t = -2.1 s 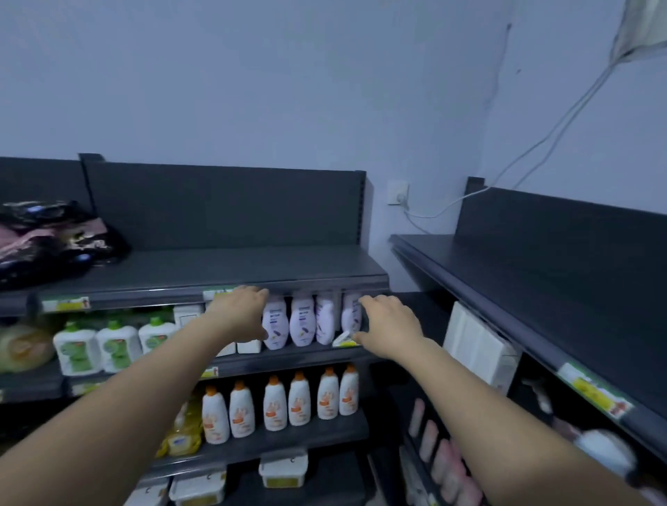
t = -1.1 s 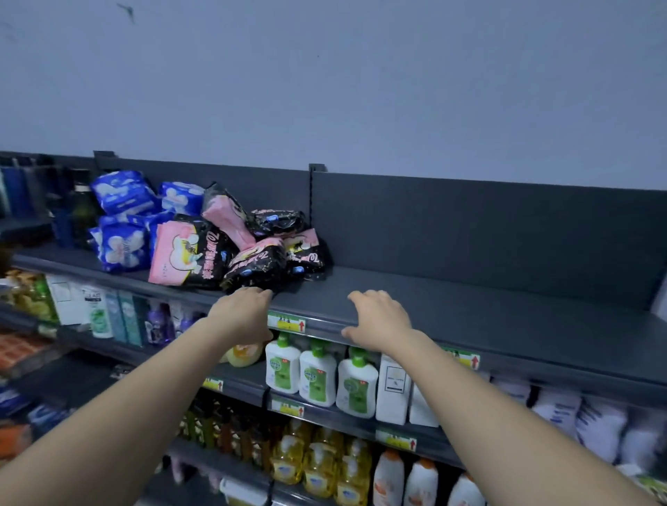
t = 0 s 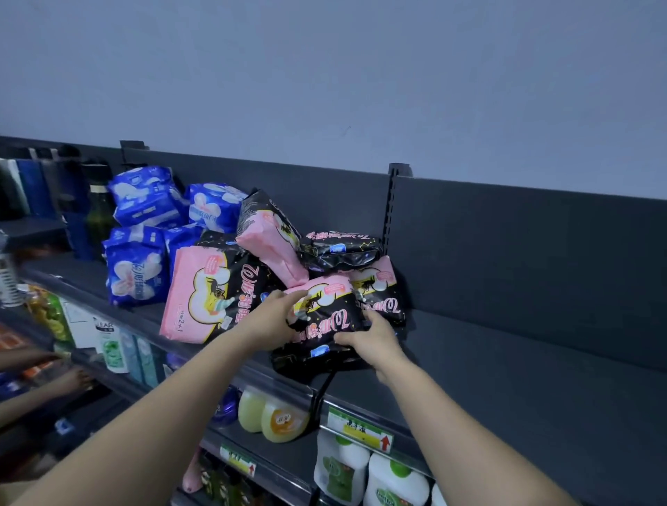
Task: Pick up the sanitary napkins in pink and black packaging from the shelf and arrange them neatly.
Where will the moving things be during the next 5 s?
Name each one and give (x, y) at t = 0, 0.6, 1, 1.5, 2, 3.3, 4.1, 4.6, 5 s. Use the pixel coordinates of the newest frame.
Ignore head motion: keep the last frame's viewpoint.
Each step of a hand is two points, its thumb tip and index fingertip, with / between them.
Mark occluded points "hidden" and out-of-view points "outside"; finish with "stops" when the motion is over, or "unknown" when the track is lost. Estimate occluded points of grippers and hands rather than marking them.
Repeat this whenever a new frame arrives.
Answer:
pink and black sanitary napkin pack: (322, 324) (374, 319) (415, 284) (429, 309) (443, 326) (454, 344) (511, 336) outside hidden
pink and black sanitary napkin pack: (342, 250) (342, 250) (342, 250) (356, 258) (393, 260) (379, 326) (418, 318) (653, 393) hidden
left hand: (295, 335)/(308, 289) (366, 290)/(354, 280) (363, 253)/(362, 260) (347, 269)/(343, 258) (374, 264)/(370, 269) (367, 300)/(369, 289) (404, 293)/(397, 288) (604, 348)/(571, 333) outside
right hand: (332, 339)/(346, 320) (398, 300)/(419, 274) (403, 318)/(433, 301) (429, 329)/(453, 327) (442, 336)/(471, 332) (466, 364)/(497, 352) (518, 354)/(555, 344) outside unknown

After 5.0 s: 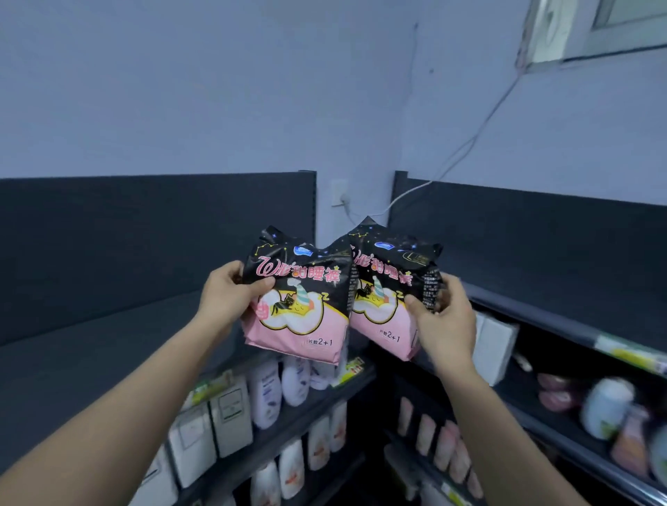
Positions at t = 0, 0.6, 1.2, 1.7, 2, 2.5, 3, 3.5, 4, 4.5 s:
pink and black sanitary napkin pack: (389, 288) (585, 292) outside outside outside outside outside outside outside hidden
pink and black sanitary napkin pack: (300, 296) (478, 282) (591, 251) (621, 257) (624, 256) (621, 259) (623, 258) (621, 261) (621, 261) hidden
left hand: (276, 285)/(255, 287) (450, 267)/(438, 261) (567, 238)/(555, 236) (597, 248)/(582, 248) (599, 249)/(587, 251) (601, 266)/(585, 242) (606, 277)/(580, 233) (569, 273)/(550, 253) (488, 310)/(470, 286) (367, 444)/(342, 406)
right hand: (406, 295)/(425, 277) (606, 299)/(632, 278) outside outside outside outside outside outside (545, 310)/(541, 283) (438, 419)/(424, 377)

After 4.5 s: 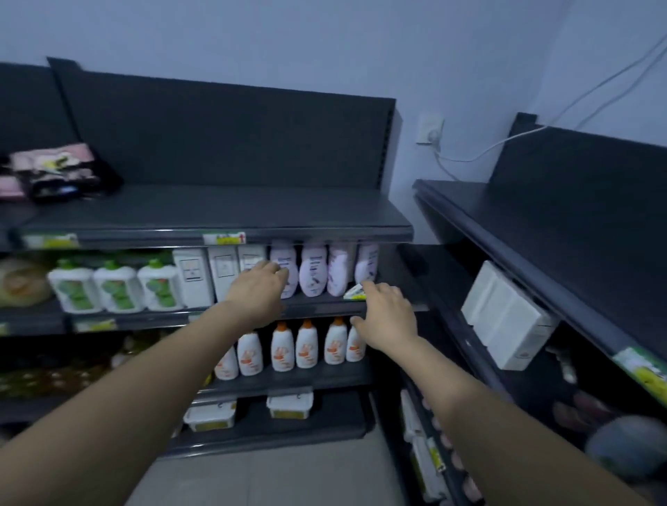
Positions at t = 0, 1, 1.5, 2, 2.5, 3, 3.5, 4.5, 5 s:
left hand: (285, 298)/(285, 270) outside outside outside outside outside outside outside outside
right hand: (350, 314)/(362, 284) outside/(4, 348) outside outside outside outside outside outside outside

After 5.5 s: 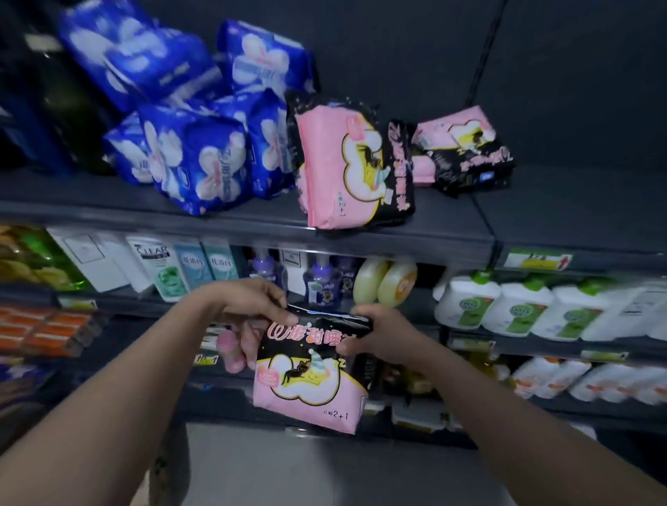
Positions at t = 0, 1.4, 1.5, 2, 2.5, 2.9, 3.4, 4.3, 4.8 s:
pink and black sanitary napkin pack: (315, 369) (654, 242) outside outside hidden hidden hidden hidden hidden
pink and black sanitary napkin pack: (352, 167) (566, 113) (632, 122) outside outside outside hidden hidden outside
left hand: (301, 337)/(281, 321) (577, 94)/(548, 81) (637, 103)/(612, 94) outside outside outside unknown
right hand: (335, 352)/(346, 337) outside outside outside unknown

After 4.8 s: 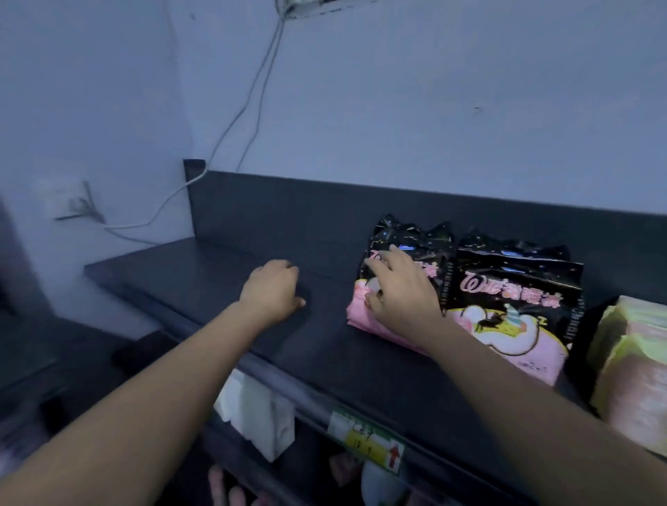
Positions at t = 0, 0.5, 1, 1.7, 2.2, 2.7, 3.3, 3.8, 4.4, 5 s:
left hand: (305, 297)/(292, 279) outside unknown
right hand: (377, 302)/(373, 271) (62, 379)/(78, 325) unknown

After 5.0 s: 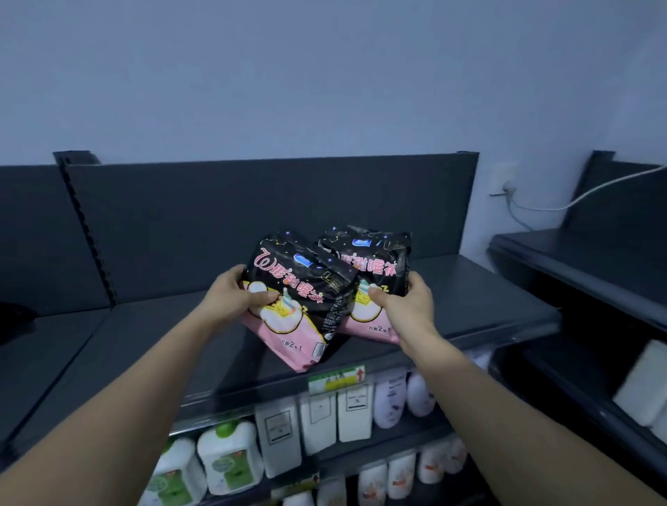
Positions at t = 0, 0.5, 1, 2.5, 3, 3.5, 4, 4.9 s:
pink and black sanitary napkin pack: (368, 282) (619, 279) outside hidden hidden hidden hidden hidden
pink and black sanitary napkin pack: (297, 300) (503, 257) outside outside outside hidden hidden hidden
left hand: (277, 300)/(265, 282) (463, 260)/(444, 241) outside/(661, 243) outside outside (392, 356)/(372, 318) (37, 447)/(11, 410) outside
right hand: (369, 289)/(385, 279) (617, 286)/(646, 278) outside unknown

